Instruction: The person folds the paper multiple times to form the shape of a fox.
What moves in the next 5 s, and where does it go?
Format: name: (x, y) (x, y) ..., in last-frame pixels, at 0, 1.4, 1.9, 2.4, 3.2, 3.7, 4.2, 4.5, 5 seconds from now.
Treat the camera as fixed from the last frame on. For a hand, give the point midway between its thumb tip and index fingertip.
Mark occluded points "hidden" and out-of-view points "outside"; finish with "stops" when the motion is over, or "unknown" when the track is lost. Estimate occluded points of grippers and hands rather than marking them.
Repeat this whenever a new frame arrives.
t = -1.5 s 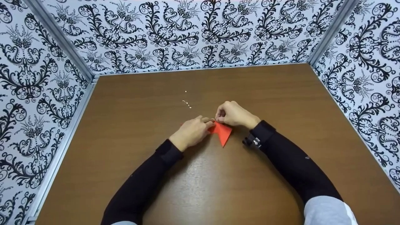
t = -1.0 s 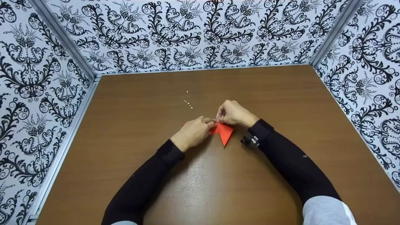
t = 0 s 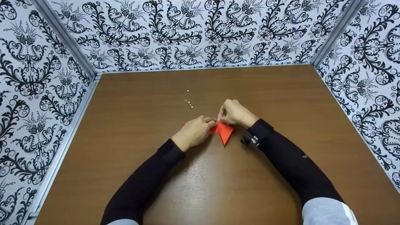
red origami paper: (221, 130) (220, 129) (220, 129) (220, 129) (219, 130) (218, 129) (213, 126) stops
left hand: (215, 129) (215, 130) (215, 130) (215, 130) (215, 129) (214, 129) (203, 125) (195, 123) (194, 124)
right hand: (221, 122) (235, 131) (236, 131) (231, 126) (224, 128) stops

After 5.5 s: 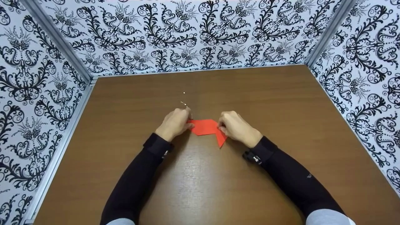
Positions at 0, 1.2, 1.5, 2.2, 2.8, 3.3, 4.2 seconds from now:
red origami paper: (208, 128) (211, 128) (213, 128) (215, 130) (215, 133) stops
left hand: (193, 124) (201, 127) (205, 132) (211, 136) (211, 142) stops

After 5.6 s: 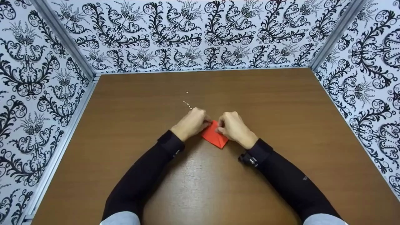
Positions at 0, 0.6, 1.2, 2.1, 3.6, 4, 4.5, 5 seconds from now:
left hand: (211, 126) (212, 127) (206, 129) (204, 134) (202, 142) (215, 151) (216, 150) (217, 153)

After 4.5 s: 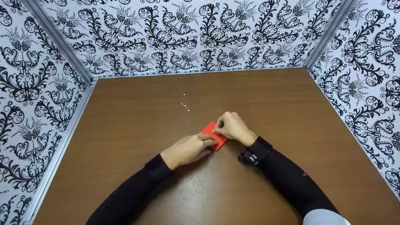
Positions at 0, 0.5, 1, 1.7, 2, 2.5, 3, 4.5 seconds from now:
red origami paper: (215, 136) (216, 135) (216, 135) (215, 134) (216, 133) (215, 128) (214, 116) (206, 114)
left hand: (214, 151) (215, 154) (215, 153) (215, 154) (215, 153) (211, 145) (203, 132) (187, 120)
right hand: (216, 133) (216, 129) (212, 124) (212, 123) (212, 122) (213, 116) (214, 104) (213, 117)

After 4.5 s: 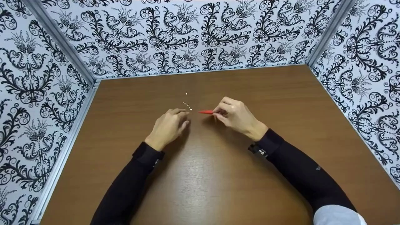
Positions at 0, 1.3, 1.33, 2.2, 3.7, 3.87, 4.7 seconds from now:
red origami paper: (208, 112) (211, 121) stops
left hand: (190, 119) (193, 121) (194, 121) (210, 138) stops
right hand: (215, 116) (219, 125) (219, 125) (218, 119) (218, 130) (221, 127) (227, 117)

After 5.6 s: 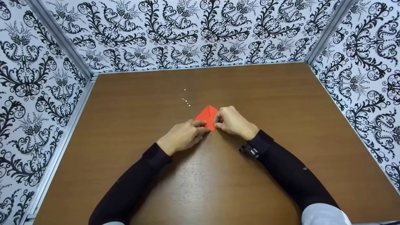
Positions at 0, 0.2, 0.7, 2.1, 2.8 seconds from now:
left hand: (206, 135) (207, 135) (211, 137) (191, 123) (187, 113)

